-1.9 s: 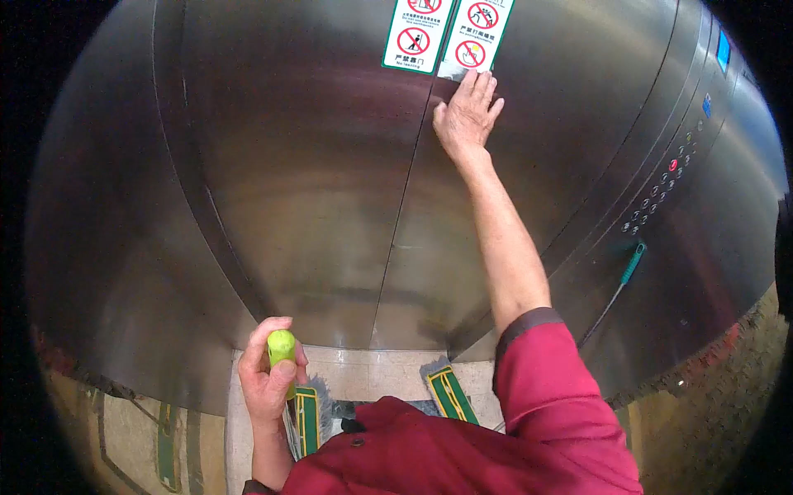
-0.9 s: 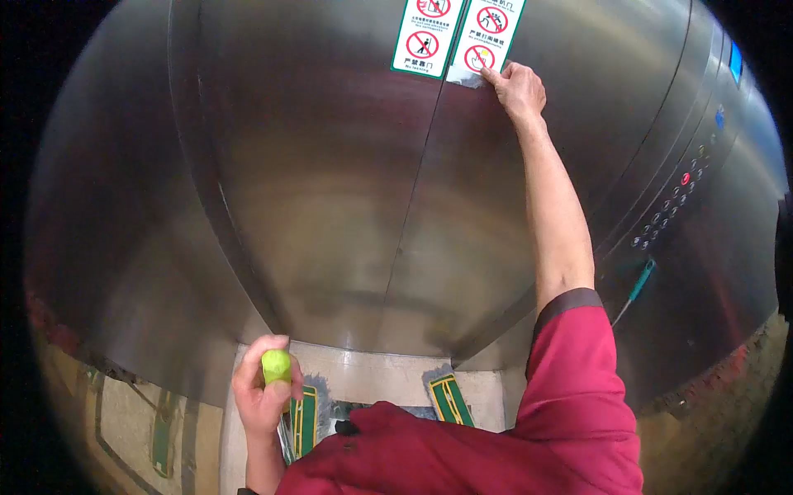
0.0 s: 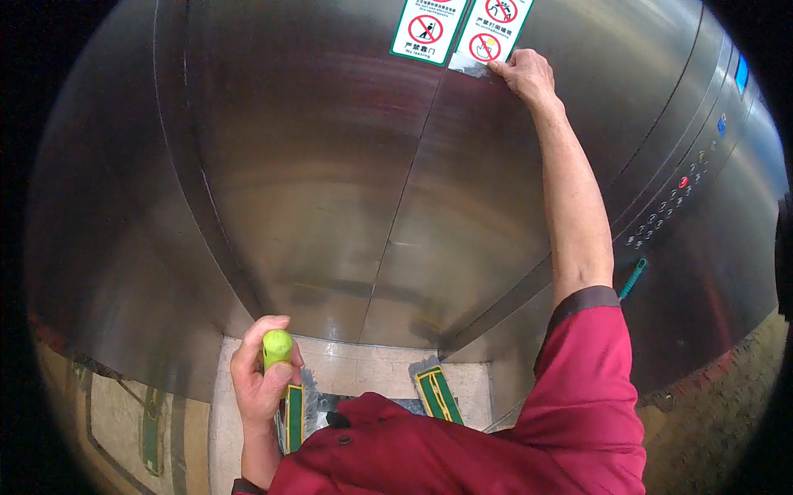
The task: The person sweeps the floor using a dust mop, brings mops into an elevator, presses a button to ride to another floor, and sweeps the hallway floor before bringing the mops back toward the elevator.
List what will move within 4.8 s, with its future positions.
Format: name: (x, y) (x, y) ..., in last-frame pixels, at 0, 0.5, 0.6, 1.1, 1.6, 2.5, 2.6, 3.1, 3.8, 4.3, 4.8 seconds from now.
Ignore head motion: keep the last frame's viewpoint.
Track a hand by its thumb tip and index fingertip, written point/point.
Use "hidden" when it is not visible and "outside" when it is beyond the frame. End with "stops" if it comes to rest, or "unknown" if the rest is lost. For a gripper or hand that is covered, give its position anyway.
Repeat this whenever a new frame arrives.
dust mop with lime-green grip: (283, 418) (284, 429) (284, 430) (287, 447) (296, 448) (296, 446) (294, 446) (313, 419) outside outside outside
dust mop with teal grip: (626, 291) (626, 291) (626, 291) (626, 291) (626, 291) (626, 291) (626, 291) (626, 291) (626, 291) (573, 385) (561, 397)
left hand: (288, 361)/(278, 317) (287, 385)/(280, 332) (289, 385)/(282, 332) (296, 408)/(283, 349) (312, 393)/(297, 347) (316, 396)/(303, 342) (312, 397)/(300, 343) (333, 428)/(317, 383) outside outside outside
right hand: (487, 63)/(509, 67) (492, 65)/(515, 74) (494, 66)/(515, 77) (497, 62)/(511, 78) (488, 60)/(514, 63) (492, 64)/(512, 79) (493, 64)/(511, 77) (502, 73)/(515, 75) (570, 329)/(574, 327) (582, 320)/(585, 320) (560, 330)/(561, 338)

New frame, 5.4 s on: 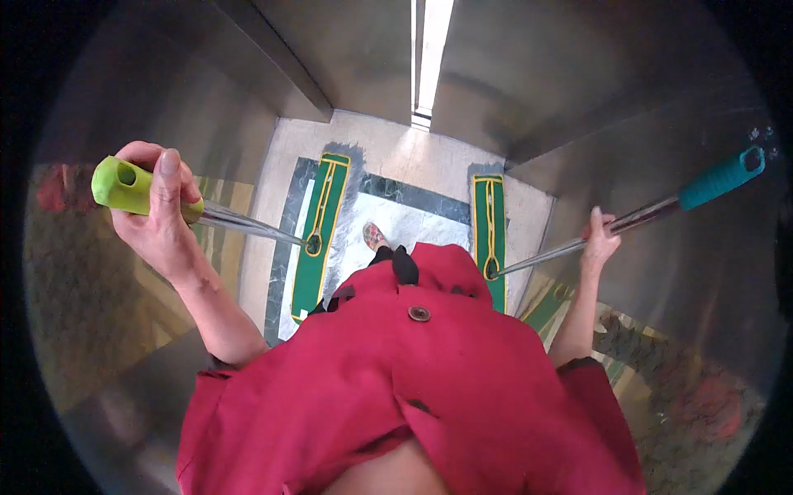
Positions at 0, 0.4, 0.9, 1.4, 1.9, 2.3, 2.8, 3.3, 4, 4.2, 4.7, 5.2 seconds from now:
dust mop with lime-green grip: (254, 228) (182, 177) (170, 120) (222, 55) (277, 36) (314, 27) (323, 23) outside outside outside outside outside
dust mop with teal grip: (567, 249) (519, 233) (489, 125) (549, 49) (608, 166) (563, 190) outside hidden hidden hidden hidden hidden
left hand: (168, 140)/(163, 157) (141, 109)/(129, 110) (161, 60)/(154, 61) (239, 1)/(232, 3) outside (329, 13)/(324, 11) (330, 19)/(321, 20) outside outside outside outside outside
right hand: (597, 206)/(596, 218) (568, 226)/(571, 242) (592, 173)/(591, 196) (629, 94)/(627, 113) (654, 167)/(656, 172) (604, 195)/(608, 207) outside/(462, 0) outside unknown

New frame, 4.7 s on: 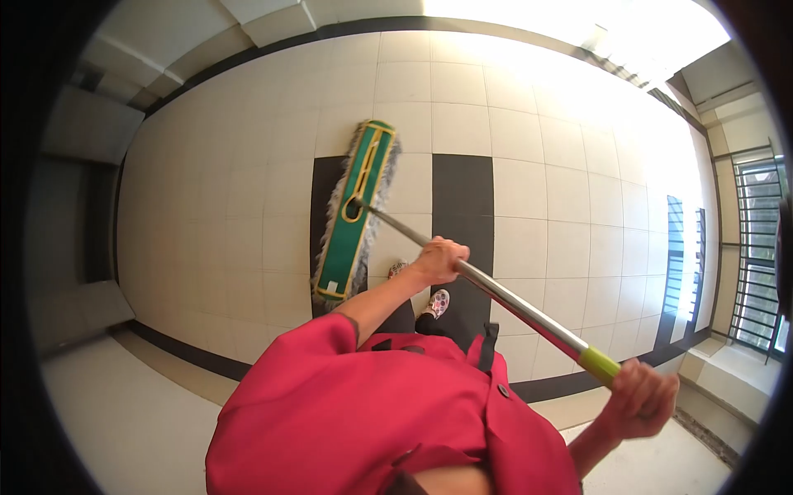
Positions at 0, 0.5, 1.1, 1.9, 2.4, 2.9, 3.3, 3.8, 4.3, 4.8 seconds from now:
dust mop with lime-green grip: (415, 238) (496, 176) (577, 94) (617, 80) (665, 105) (693, 125) (708, 137) (729, 161) (726, 184) (729, 199)
left hand: (456, 265)/(457, 261) (499, 249)/(501, 248) (550, 133)/(550, 130) (579, 98)/(579, 95) (628, 114)/(627, 113) (675, 144)/(674, 142) (685, 144)/(683, 143) (718, 177)/(718, 175) (714, 194)/(714, 194) (713, 203)/(713, 203)
right hand: (674, 382)/(650, 402) (594, 425)/(576, 428) (669, 172)/(664, 181) (674, 110)/(671, 112) (673, 88)/(671, 94) (710, 115)/(709, 120) (732, 139)/(732, 146) (753, 176)/(752, 178) (741, 199)/(741, 200) (747, 224)/(746, 225)

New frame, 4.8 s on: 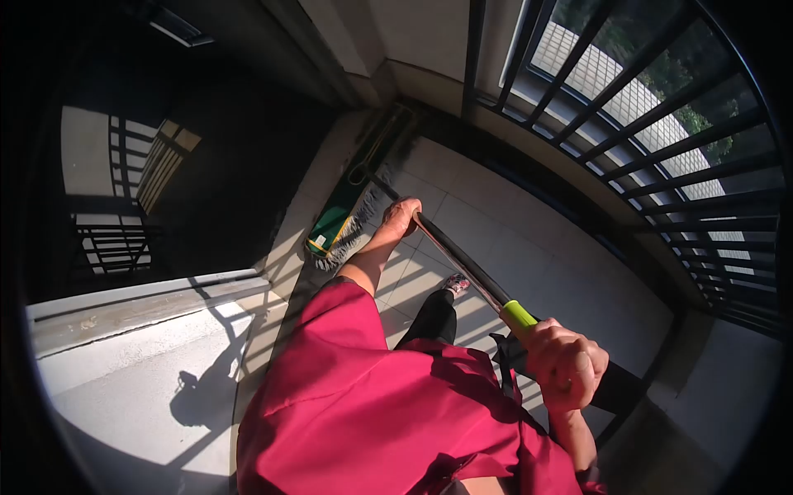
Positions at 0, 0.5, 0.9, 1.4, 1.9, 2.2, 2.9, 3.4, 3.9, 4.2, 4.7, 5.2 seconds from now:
dust mop with lime-green grip: (396, 200) (591, 279) (678, 331) (720, 355) (730, 380) (719, 402) (663, 445) (629, 480) outside outside outside outside
left hand: (418, 213)/(416, 212) (526, 269)/(524, 268) (617, 318)/(617, 316) (672, 352)/(671, 346) (699, 382)/(698, 379) (696, 413)/(696, 411) (640, 436)/(639, 433) (594, 452)/(593, 452) outside outside outside outside
right hand: (580, 353)/(562, 373) (704, 378)/(688, 392) (731, 405)/(721, 415) (751, 397)/(745, 404) unknown

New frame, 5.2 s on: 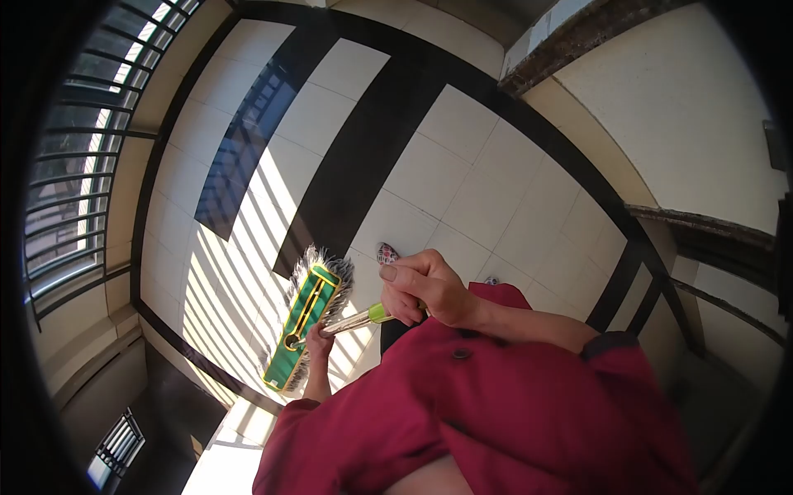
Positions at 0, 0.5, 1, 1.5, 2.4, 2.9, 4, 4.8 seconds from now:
dust mop with lime-green grip: (325, 332) (572, 303) (637, 241) (676, 277) (649, 380) (595, 426) (688, 382) (706, 366)
left hand: (325, 326)/(323, 323) (515, 278)/(517, 276) (572, 225)/(574, 226) (633, 275)/(635, 275) (646, 359)/(644, 357) (547, 415)/(545, 414) (661, 374)/(661, 373) (687, 362)/(687, 362)
right hand: (388, 268)/(419, 302) (725, 356)/(708, 365) (702, 323)/(697, 336) (719, 343)/(714, 352) (720, 394)/(714, 400) (655, 414)/(651, 420) (712, 387)/(710, 392) (719, 387)/(717, 391)

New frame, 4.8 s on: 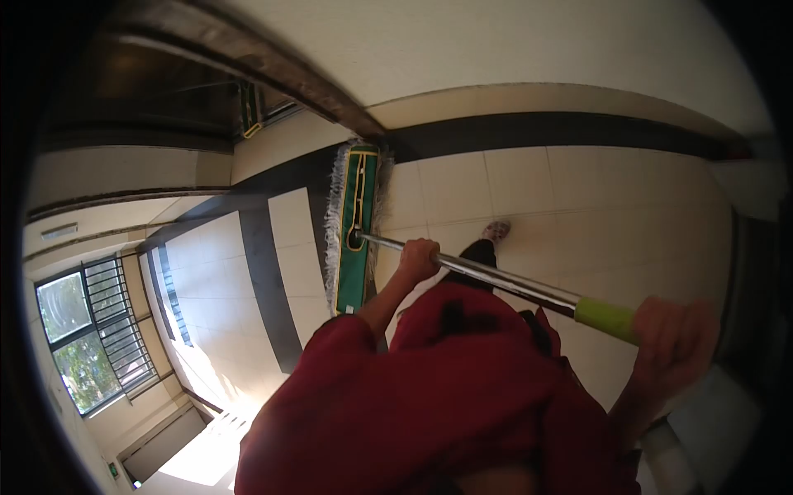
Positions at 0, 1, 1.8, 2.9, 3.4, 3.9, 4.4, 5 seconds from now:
dust mop with lime-green grip: (396, 245) (545, 152) (276, 222) (266, 266) (310, 357) (473, 488) outside outside
left hand: (435, 253)/(435, 251) (503, 189)/(501, 184) (353, 262)/(357, 259) (295, 263)/(297, 257) (314, 310)/(318, 306) (451, 432)/(453, 427) (506, 485)/(508, 483) outside
right hand: (709, 301)/(685, 347) (679, 120)/(684, 143) outside/(195, 480) (289, 302)/(279, 314) (349, 455)/(342, 458) outside outside outside

